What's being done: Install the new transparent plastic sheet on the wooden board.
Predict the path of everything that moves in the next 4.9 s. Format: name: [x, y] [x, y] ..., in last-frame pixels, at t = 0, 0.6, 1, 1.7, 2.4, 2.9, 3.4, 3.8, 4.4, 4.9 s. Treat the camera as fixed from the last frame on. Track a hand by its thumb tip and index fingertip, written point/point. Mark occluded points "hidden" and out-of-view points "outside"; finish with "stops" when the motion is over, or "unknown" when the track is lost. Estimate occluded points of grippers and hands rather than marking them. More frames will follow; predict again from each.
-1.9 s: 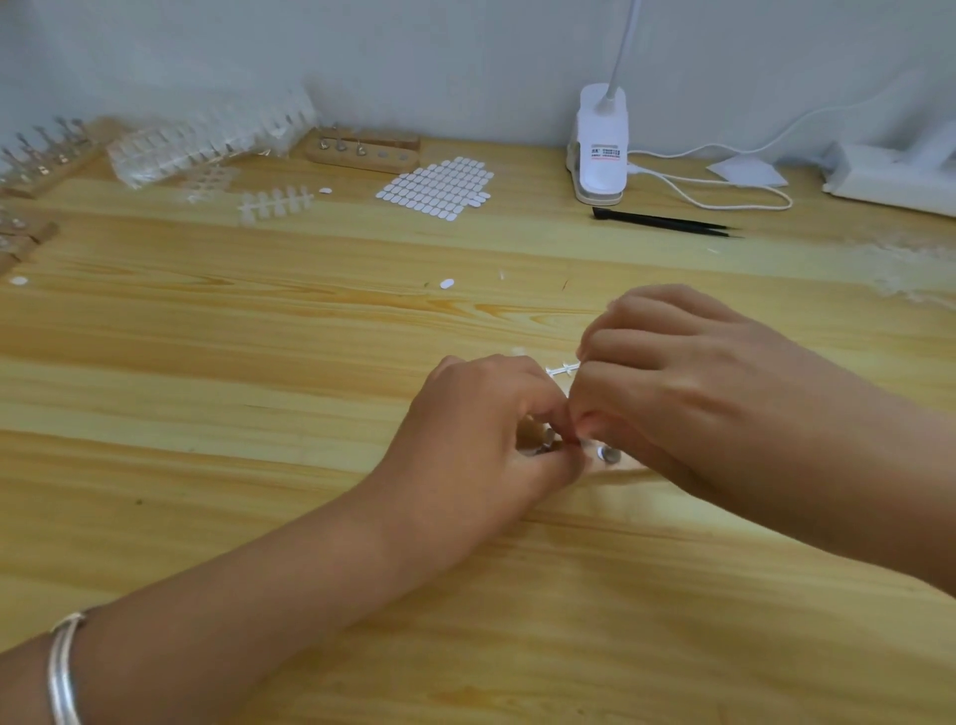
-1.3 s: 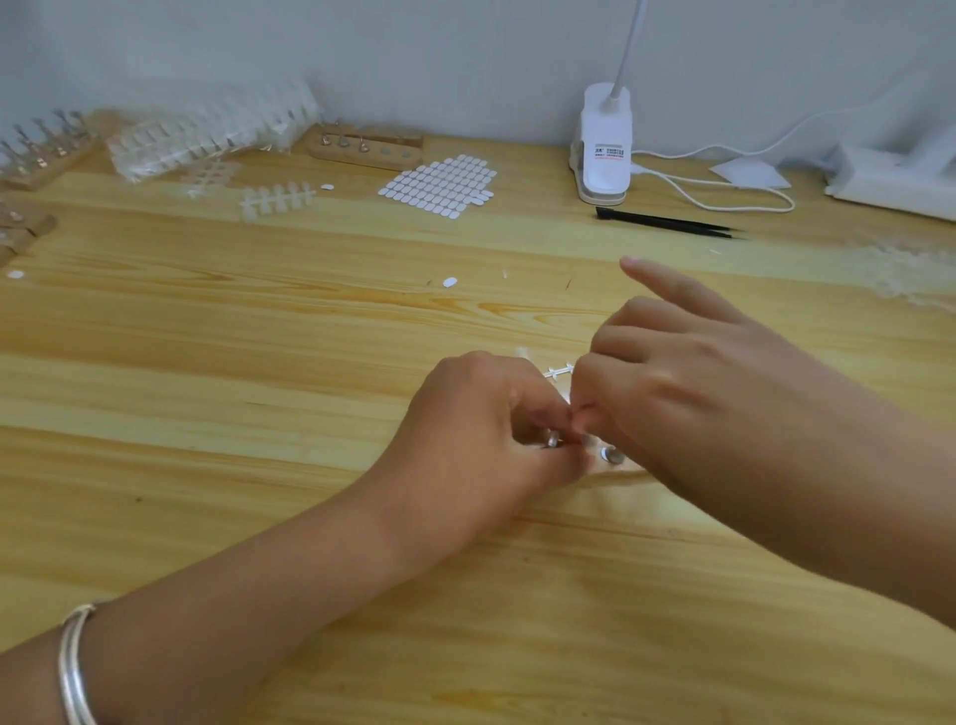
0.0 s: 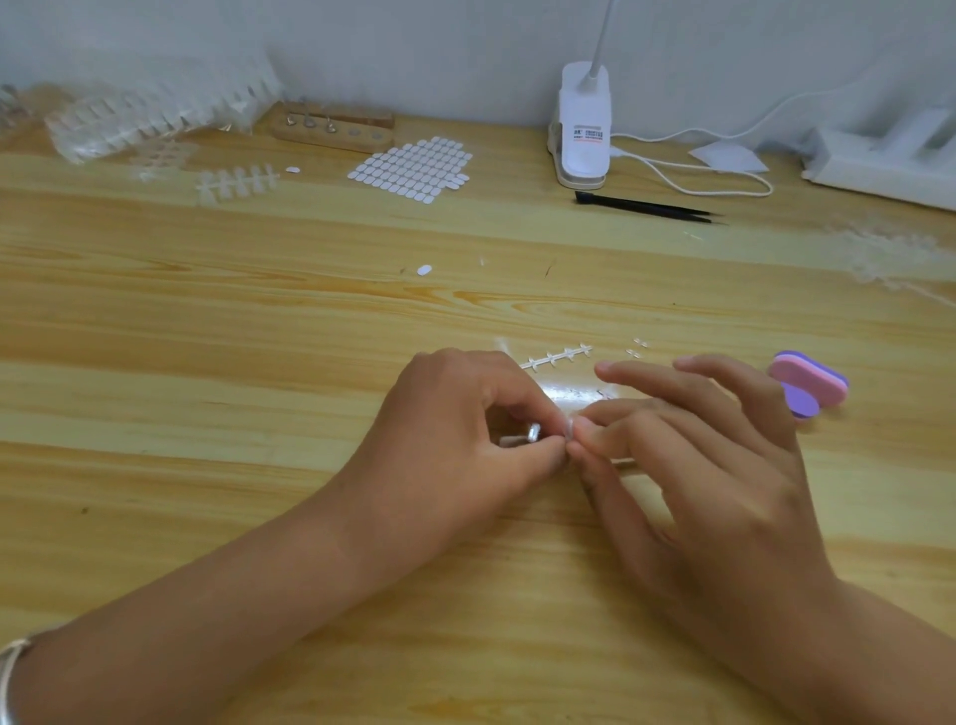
metal peg with clear nail tip: [526, 437] [526, 437] [526, 437] [526, 437] [526, 437] [525, 445] [528, 439] [528, 441] [544, 450] [527, 464]
white plastic sprue strip: [556, 357] [556, 357] [556, 357] [556, 357] [556, 357] [556, 357] [556, 357] [556, 357] [525, 356] [647, 379]
white plastic sprue strip: [633, 353] [633, 353] [633, 353] [633, 353] [633, 353] [633, 353] [633, 353] [637, 366] [643, 382] [646, 392]
left hand: [575, 448]/[575, 444] [568, 445]/[574, 449] [574, 442]/[573, 449] [498, 393]/[504, 393] [496, 384]/[493, 393] [533, 463]/[534, 443] [539, 451]/[533, 444] [544, 456]/[536, 447] [578, 484]/[560, 459] [559, 512]/[549, 487]
right hand: [598, 419]/[603, 450] [594, 427]/[600, 442] [595, 423]/[596, 445] [513, 365]/[497, 343] [548, 298]/[548, 298] [526, 429]/[537, 442] [514, 412]/[521, 412] [508, 410]/[525, 417] [548, 368]/[499, 350] [673, 366]/[633, 361]

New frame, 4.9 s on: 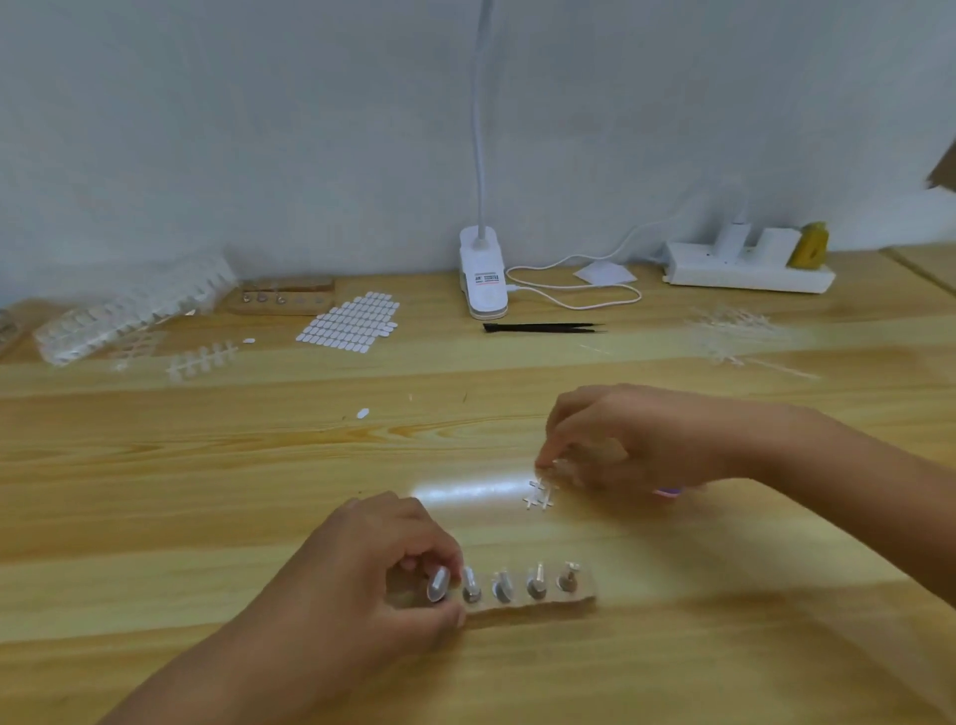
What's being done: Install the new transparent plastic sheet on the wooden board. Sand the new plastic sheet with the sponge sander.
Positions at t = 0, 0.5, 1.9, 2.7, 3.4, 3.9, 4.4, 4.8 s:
pink and purple sponge sander: [675, 456] [675, 456] [570, 542] [574, 528] [573, 565] [535, 589] [580, 546] [586, 547]
metal peg with clear nail tip: [438, 584] [488, 520] [541, 568] [542, 589] [561, 624] [559, 615] [557, 607] [553, 593]
left hand: [468, 622]/[464, 599] [507, 552]/[510, 531] [574, 584]/[567, 524] [583, 629]/[572, 552] [600, 649]/[589, 557] [589, 641]/[581, 566] [595, 646]/[578, 562] [586, 642]/[576, 552]
right hand: [564, 469]/[537, 467] [681, 347]/[679, 334] [577, 564]/[570, 521] [592, 543]/[583, 512] [597, 556]/[586, 535] [584, 559]/[554, 540] [602, 545]/[587, 524] [602, 551]/[600, 524]

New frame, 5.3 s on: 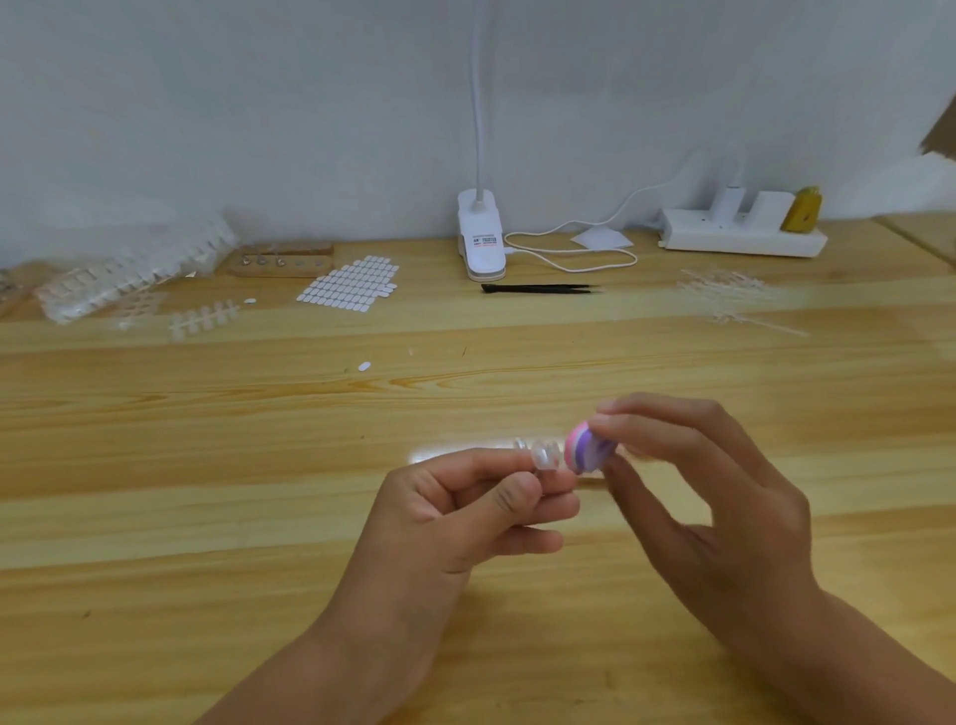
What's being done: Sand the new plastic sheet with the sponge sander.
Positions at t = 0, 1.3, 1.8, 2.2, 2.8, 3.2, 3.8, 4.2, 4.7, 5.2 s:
pink and purple sponge sander: [589, 447] [589, 437] [564, 449] [601, 447] [648, 453] [595, 412] [544, 457] [561, 427] [572, 435] [567, 435]
metal peg with clear nail tip: [544, 457] [495, 455] [486, 454] [489, 461] stops
metal peg with clear nail tip: hidden [520, 457] [518, 454] [521, 460] [551, 499] [524, 462] [529, 484] [524, 459] [532, 452] [522, 452]
left hand: [547, 488]/[557, 466] [502, 444]/[504, 448] [503, 443]/[504, 447] [510, 461]/[503, 406] [571, 515]/[557, 455] [548, 495]/[529, 441] [556, 506]/[539, 451] [542, 501]/[532, 447] [537, 475]/[548, 427] [528, 479]/[532, 468]
right hand: [611, 446]/[597, 420] [582, 436]/[576, 434] [512, 461]/[518, 442] [517, 467]/[522, 448] [556, 498]/[541, 481] [596, 441]/[563, 416] [562, 453]/[556, 406] [575, 434]/[572, 389] [591, 426]/[584, 397] [586, 433]/[576, 403]

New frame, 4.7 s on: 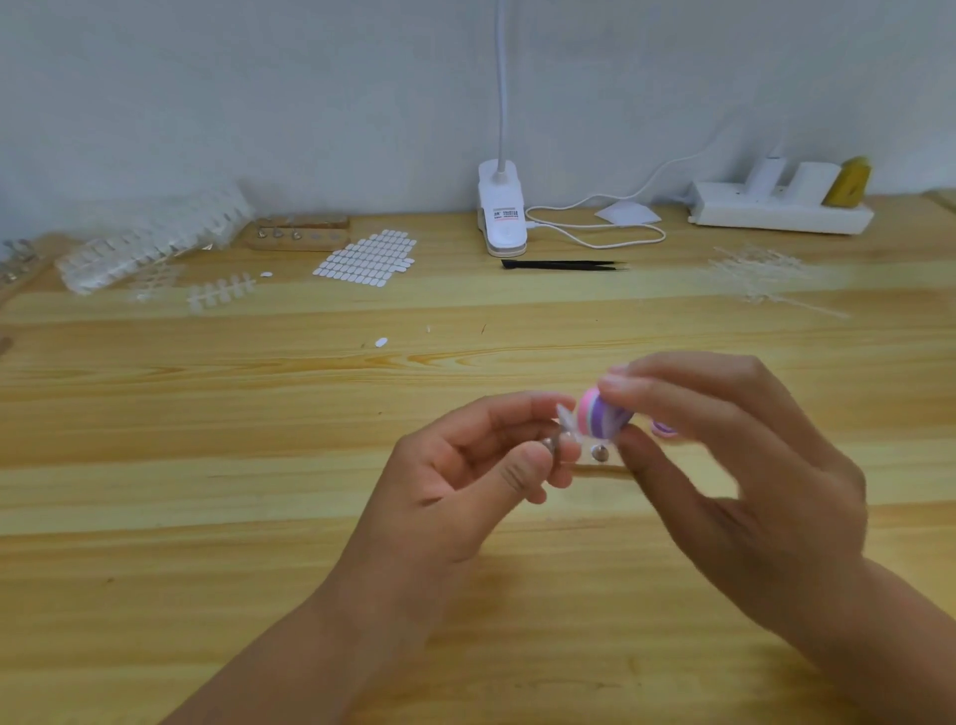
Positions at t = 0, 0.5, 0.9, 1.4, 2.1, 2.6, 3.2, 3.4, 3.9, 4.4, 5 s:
pink and purple sponge sander: [602, 414] [595, 414] [575, 449] [632, 377] [635, 421] [634, 442] [667, 418] [679, 419] [661, 408] [611, 402] [619, 399]
metal peg with clear nail tip: [560, 431] [550, 431] [548, 439] [529, 417] [557, 427] [545, 429] [543, 441] stops
metal peg with clear nail tip: [573, 444] [573, 444] [573, 444] [573, 444] [573, 444] [573, 444] [593, 440] [605, 467] [574, 440] [567, 435] [575, 437]
left hand: [564, 454]/[575, 406] [553, 459]/[557, 448] [544, 445]/[573, 472] [525, 421]/[555, 455] [557, 429]/[565, 432] [552, 433]/[557, 430] [568, 471]/[564, 383] [600, 454]/[601, 413] [581, 466]/[572, 426] [582, 467]/[574, 422] [584, 470]/[582, 416]
right hand: [622, 405]/[617, 374] [615, 412]/[607, 381] [600, 432]/[587, 408] [649, 371]/[637, 346] [618, 443]/[603, 408] [579, 453]/[581, 429] [593, 454]/[592, 447] [601, 476]/[602, 472] [663, 433]/[623, 411] [620, 409]/[614, 350] [635, 405]/[639, 369]

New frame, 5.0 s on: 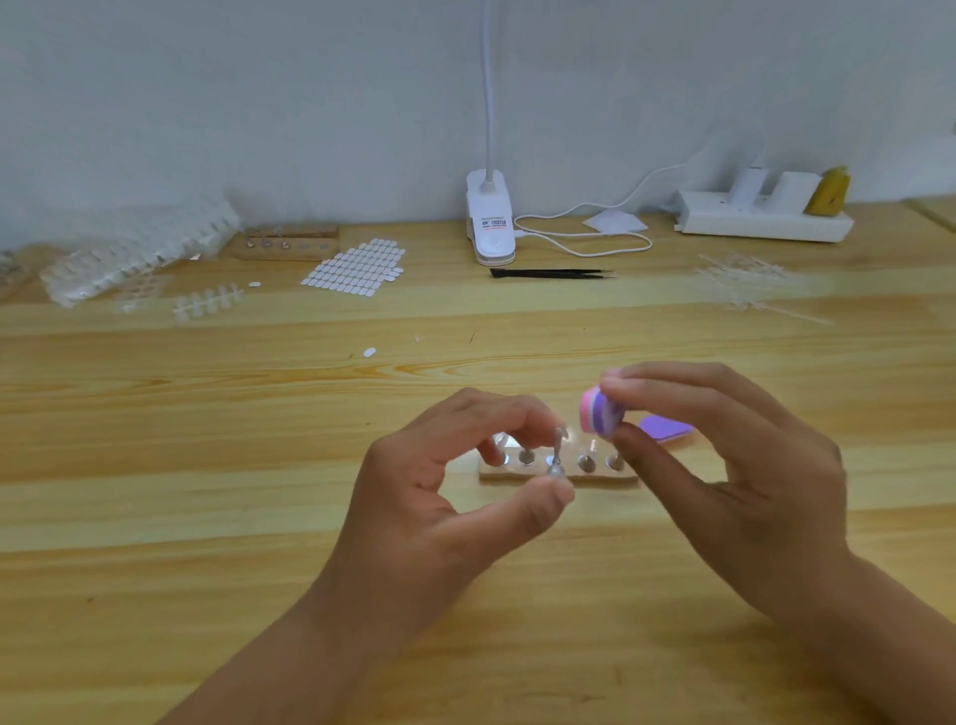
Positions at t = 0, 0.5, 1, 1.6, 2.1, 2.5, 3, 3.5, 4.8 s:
pink and purple sponge sander: [602, 411] [588, 433] [578, 455] [582, 448] [602, 410] [598, 439] [624, 399] [577, 449] [567, 477]
metal peg with clear nail tip: [557, 451] [565, 461] [560, 465] [555, 470] [558, 456] [560, 458] [544, 451] stops
left hand: [567, 483]/[565, 429] [576, 477]/[580, 430] [576, 476]/[584, 436] [572, 476]/[583, 432] [570, 476]/[578, 445] [573, 478]/[586, 443] [520, 455]/[573, 456] [536, 451]/[555, 461] [535, 442]/[555, 493]
right hand: [619, 417]/[621, 382] [604, 427]/[604, 396] [599, 438]/[585, 410] [602, 435]/[581, 407] [618, 410]/[610, 377] [612, 428]/[602, 398] [635, 404]/[631, 370] [595, 441]/[584, 416] [591, 453]/[579, 425]

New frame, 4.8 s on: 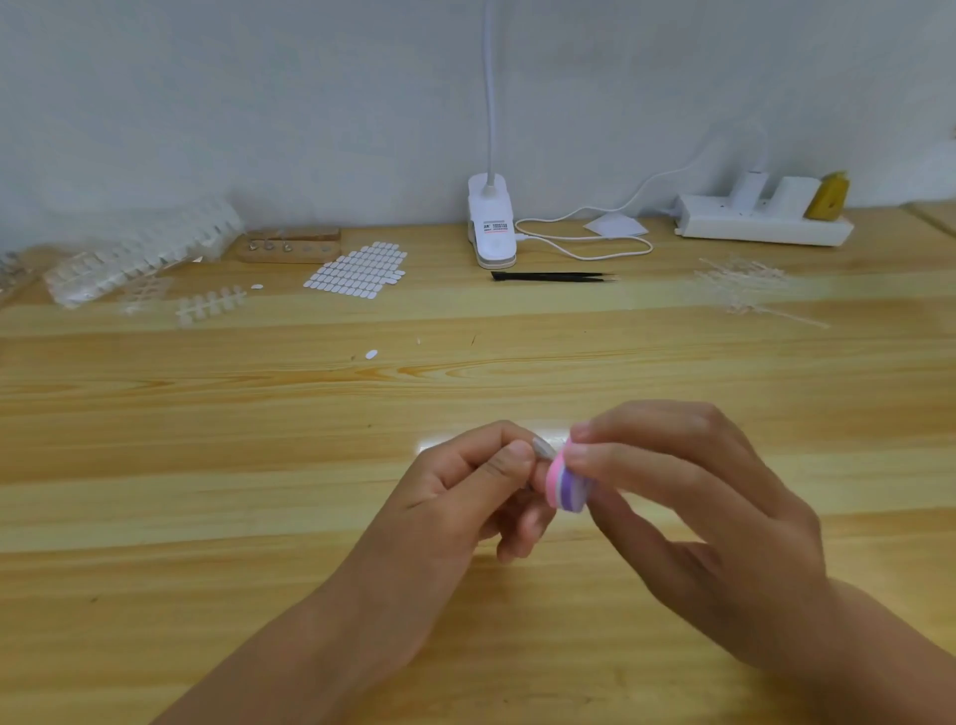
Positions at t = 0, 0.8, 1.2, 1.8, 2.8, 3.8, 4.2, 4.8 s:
pink and purple sponge sander: [569, 478] [678, 506] [657, 474] [608, 426] [645, 446] [650, 401] [569, 442] [565, 437]
metal peg with clear nail tip: [542, 448] [562, 487] [561, 458] [546, 454] [556, 456] [556, 456] hidden hidden
metal peg with clear nail tip: hidden hidden hidden hidden [587, 453] [543, 464] stops
left hand: [537, 444]/[558, 495] [558, 484]/[586, 482] [544, 453]/[571, 474] [503, 462]/[501, 441] [498, 473]/[499, 452] [575, 502]/[559, 430] [584, 508]/[571, 433] [583, 502]/[565, 423]
right hand: [593, 454]/[581, 427] [574, 487]/[571, 470] [557, 472]/[545, 429] [546, 452]/[539, 443] [570, 477]/[564, 451] [630, 411]/[604, 400] [574, 452]/[555, 411] [577, 443]/[568, 405]

